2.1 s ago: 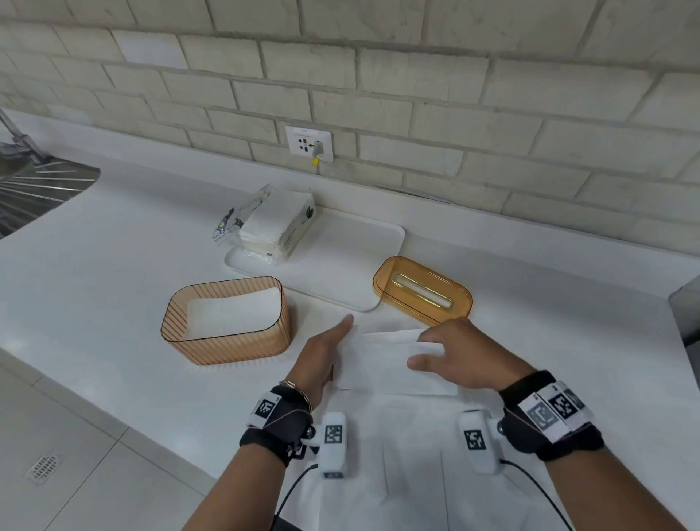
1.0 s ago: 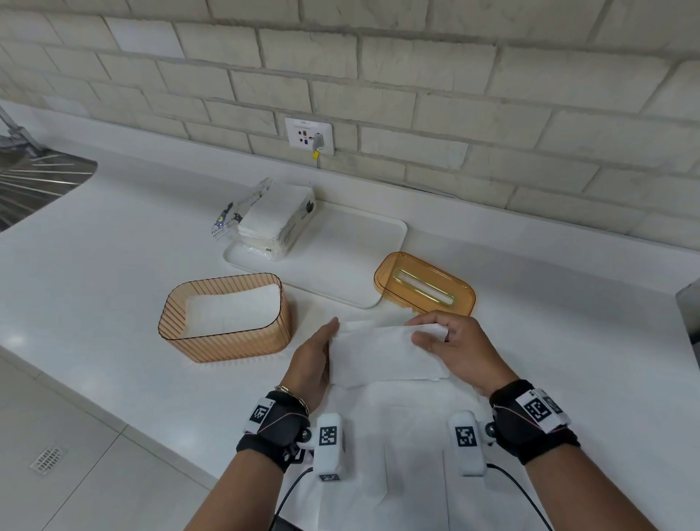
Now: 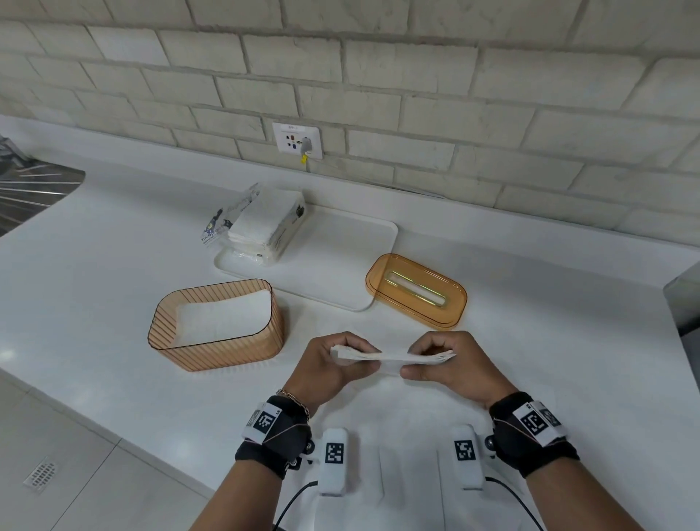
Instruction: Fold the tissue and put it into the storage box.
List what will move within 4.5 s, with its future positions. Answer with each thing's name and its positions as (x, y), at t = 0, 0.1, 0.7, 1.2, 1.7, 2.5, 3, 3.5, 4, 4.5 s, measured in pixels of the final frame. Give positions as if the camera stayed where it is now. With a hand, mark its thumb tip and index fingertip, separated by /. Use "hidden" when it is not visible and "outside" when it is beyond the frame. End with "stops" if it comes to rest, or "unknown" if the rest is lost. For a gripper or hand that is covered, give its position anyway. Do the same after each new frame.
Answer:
white tissue stack: (392, 357) (391, 357) (388, 349) (389, 364) (385, 349) (221, 312) (230, 315) (218, 319) stops
left hand: (379, 365)/(372, 358) (384, 364)/(373, 354) (379, 368)/(366, 352) (376, 375)/(370, 360) (368, 350)/(358, 347) (196, 314)/(189, 315) (191, 321)/(176, 318) (284, 322)/(278, 316) (357, 342)/(337, 352) (320, 319)/(328, 320)
right hand: (404, 377)/(410, 360) (403, 372)/(410, 361) (401, 371)/(407, 348) (399, 374)/(399, 360) (398, 355)/(400, 339) (366, 396)/(365, 354) (378, 404)/(381, 334) (388, 408)/(386, 334) (414, 392)/(406, 347) (425, 322)/(434, 302)

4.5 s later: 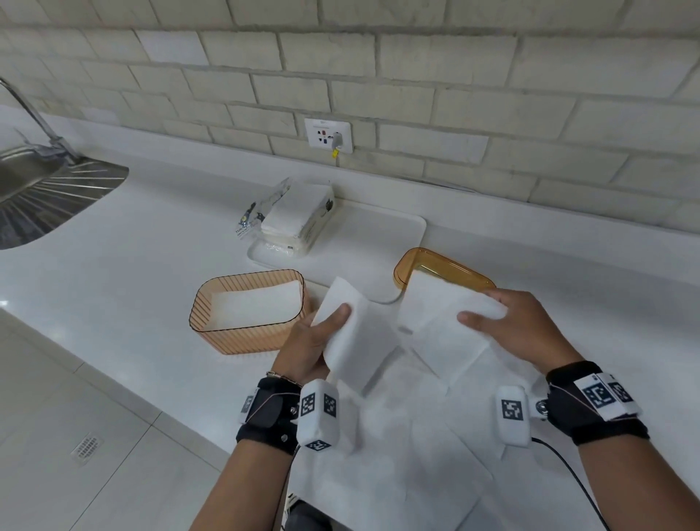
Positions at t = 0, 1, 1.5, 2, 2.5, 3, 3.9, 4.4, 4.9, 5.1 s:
white tissue stack: (357, 334) (397, 336) (394, 329) (366, 333) (389, 340) (424, 358) (434, 324) (446, 324) (457, 318) (454, 324)
white tissue sheet: (446, 323) (436, 289) (428, 322) hidden hidden hidden hidden hidden hidden hidden
white tissue sheet: hidden hidden hidden (485, 381) (486, 366) (429, 358) hidden hidden hidden hidden
left hand: (352, 307)/(358, 310) (394, 316)/(389, 306) (360, 288)/(410, 314) (358, 297)/(351, 286) (378, 305)/(387, 314) (370, 292)/(420, 313) (420, 328)/(408, 318) (431, 337)/(425, 317) (428, 323)/(428, 308) (436, 326)/(424, 312)
right hand: (456, 315)/(464, 296) (449, 287)/(446, 281) (406, 323)/(397, 319) (488, 410)/(496, 336) (486, 367)/(486, 336) (418, 342)/(436, 328) (451, 330)/(454, 318) (448, 339)/(459, 322) (465, 326)/(476, 316) (462, 336)/(470, 322)

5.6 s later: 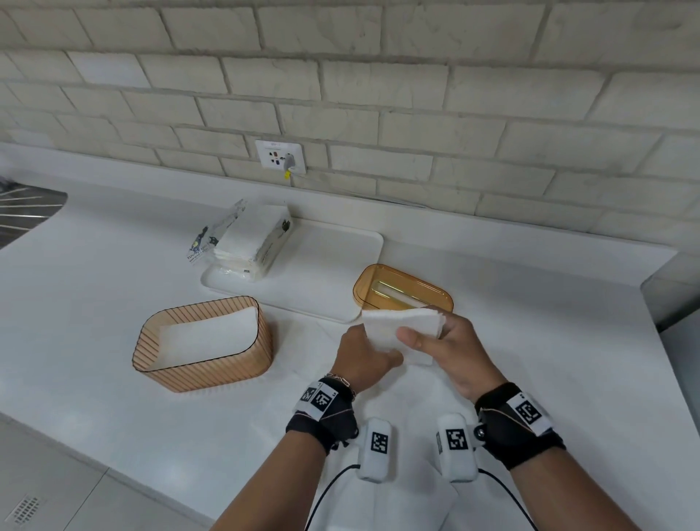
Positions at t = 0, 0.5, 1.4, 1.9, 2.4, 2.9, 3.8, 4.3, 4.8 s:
white tissue stack: (401, 332) (396, 328) (411, 340) (273, 319) (203, 332) (210, 335) (191, 342) stops
white tissue stack: hidden hidden hidden hidden hidden (331, 357) (352, 328) (332, 289) (313, 312)
white tissue sheet: hidden hidden hidden hidden hidden hidden hidden (378, 356) (373, 299)
left hand: (400, 357)/(398, 340) (406, 332)/(395, 315) (399, 347)/(390, 335) (231, 312)/(235, 316) (166, 340)/(171, 337) (163, 342)/(159, 325) (270, 296)/(269, 320) (326, 286)/(326, 295) (295, 288)/(313, 307)
right hand: (403, 335)/(404, 317) (401, 363)/(405, 328) (425, 345)/(428, 335) (345, 351)/(347, 335) (319, 382)/(341, 337) (343, 400)/(350, 372) (351, 344)/(353, 326) (374, 361)/(371, 337) (387, 285)/(382, 279)

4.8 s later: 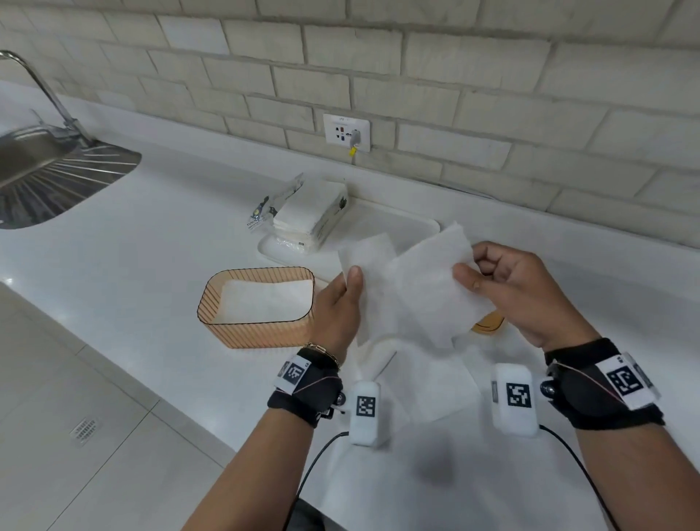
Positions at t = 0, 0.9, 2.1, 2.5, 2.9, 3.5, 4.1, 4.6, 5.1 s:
white tissue stack: (372, 290) (421, 312) (393, 331) (410, 323) (369, 315) (382, 375) (421, 352) (429, 346) (451, 340)
white tissue sheet: (440, 285) (426, 299) (435, 291) (412, 321) hidden hidden hidden hidden hidden
left hand: (358, 264)/(371, 286) (379, 286)/(412, 306) (365, 292)/(391, 303) (368, 292)/(401, 311) (367, 299)/(361, 296) (376, 343)/(391, 342) (420, 330)/(420, 335) (419, 324)/(408, 316) (383, 347)/(334, 317)
right hand: (457, 272)/(451, 265) (440, 271)/(447, 266) (458, 280)/(461, 279) (432, 305)/(438, 305) (425, 339)/(451, 322) (429, 352)/(453, 356) (425, 360)/(411, 353) (427, 341)/(424, 334) (449, 326)/(447, 325)

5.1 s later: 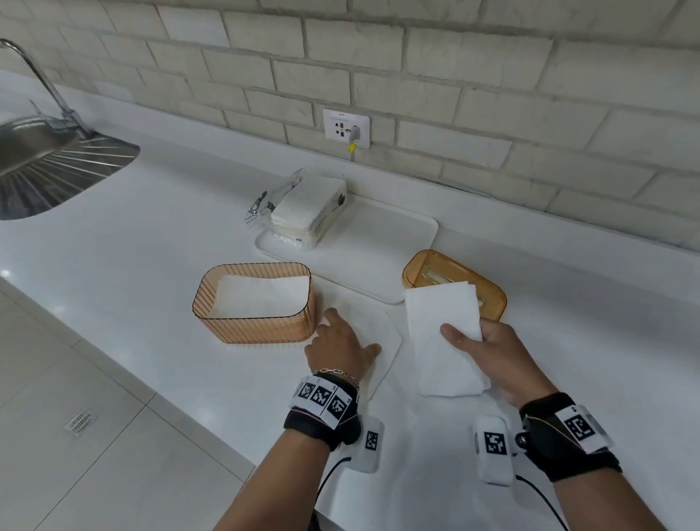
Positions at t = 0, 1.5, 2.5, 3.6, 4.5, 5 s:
white tissue stack: (446, 338) (449, 327) (412, 356) (405, 349) (395, 348) (397, 347)
left hand: (379, 344)/(330, 313) (381, 343)/(368, 327) (381, 309)/(400, 330) (397, 361)/(377, 347) (387, 358)/(378, 341) (385, 357)/(374, 350)
right hand: (445, 324)/(443, 323) (451, 320)/(460, 302) (419, 326)/(410, 322) (418, 371)/(427, 348) (404, 363)/(410, 349) (410, 356)/(415, 343)

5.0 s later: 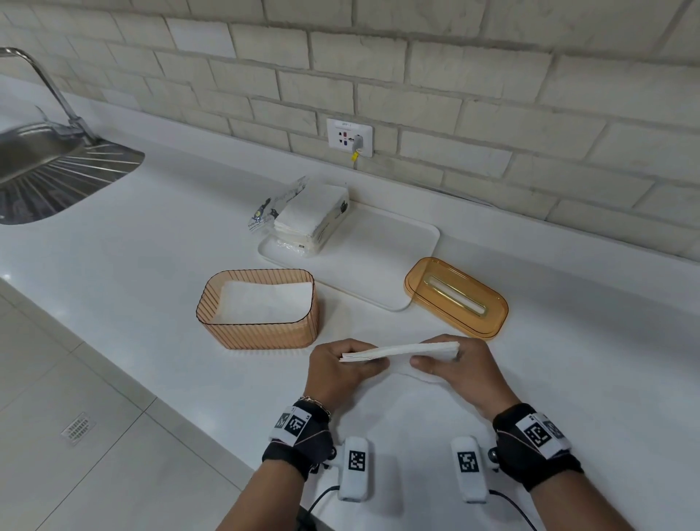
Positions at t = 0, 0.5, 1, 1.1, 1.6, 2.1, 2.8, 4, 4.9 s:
white tissue stack: (399, 354) (400, 329) (384, 331) (389, 329) (383, 351) (386, 346) (382, 337) (264, 300) (273, 303)
left hand: (387, 364)/(377, 357) (414, 345)/(403, 335) (389, 329)/(382, 316) (376, 325)/(366, 312) (376, 369)/(365, 349) (377, 364)/(364, 351) (379, 341)/(374, 325) (233, 301)/(225, 275) (249, 306)/(261, 284)
right hand: (413, 363)/(417, 350) (395, 334)/(400, 319) (396, 366)/(401, 347) (411, 355)/(413, 341) (408, 367)/(408, 349) (407, 361)/(407, 349) (413, 315)/(406, 304) (297, 305)/(301, 281) (300, 326)/(292, 297)

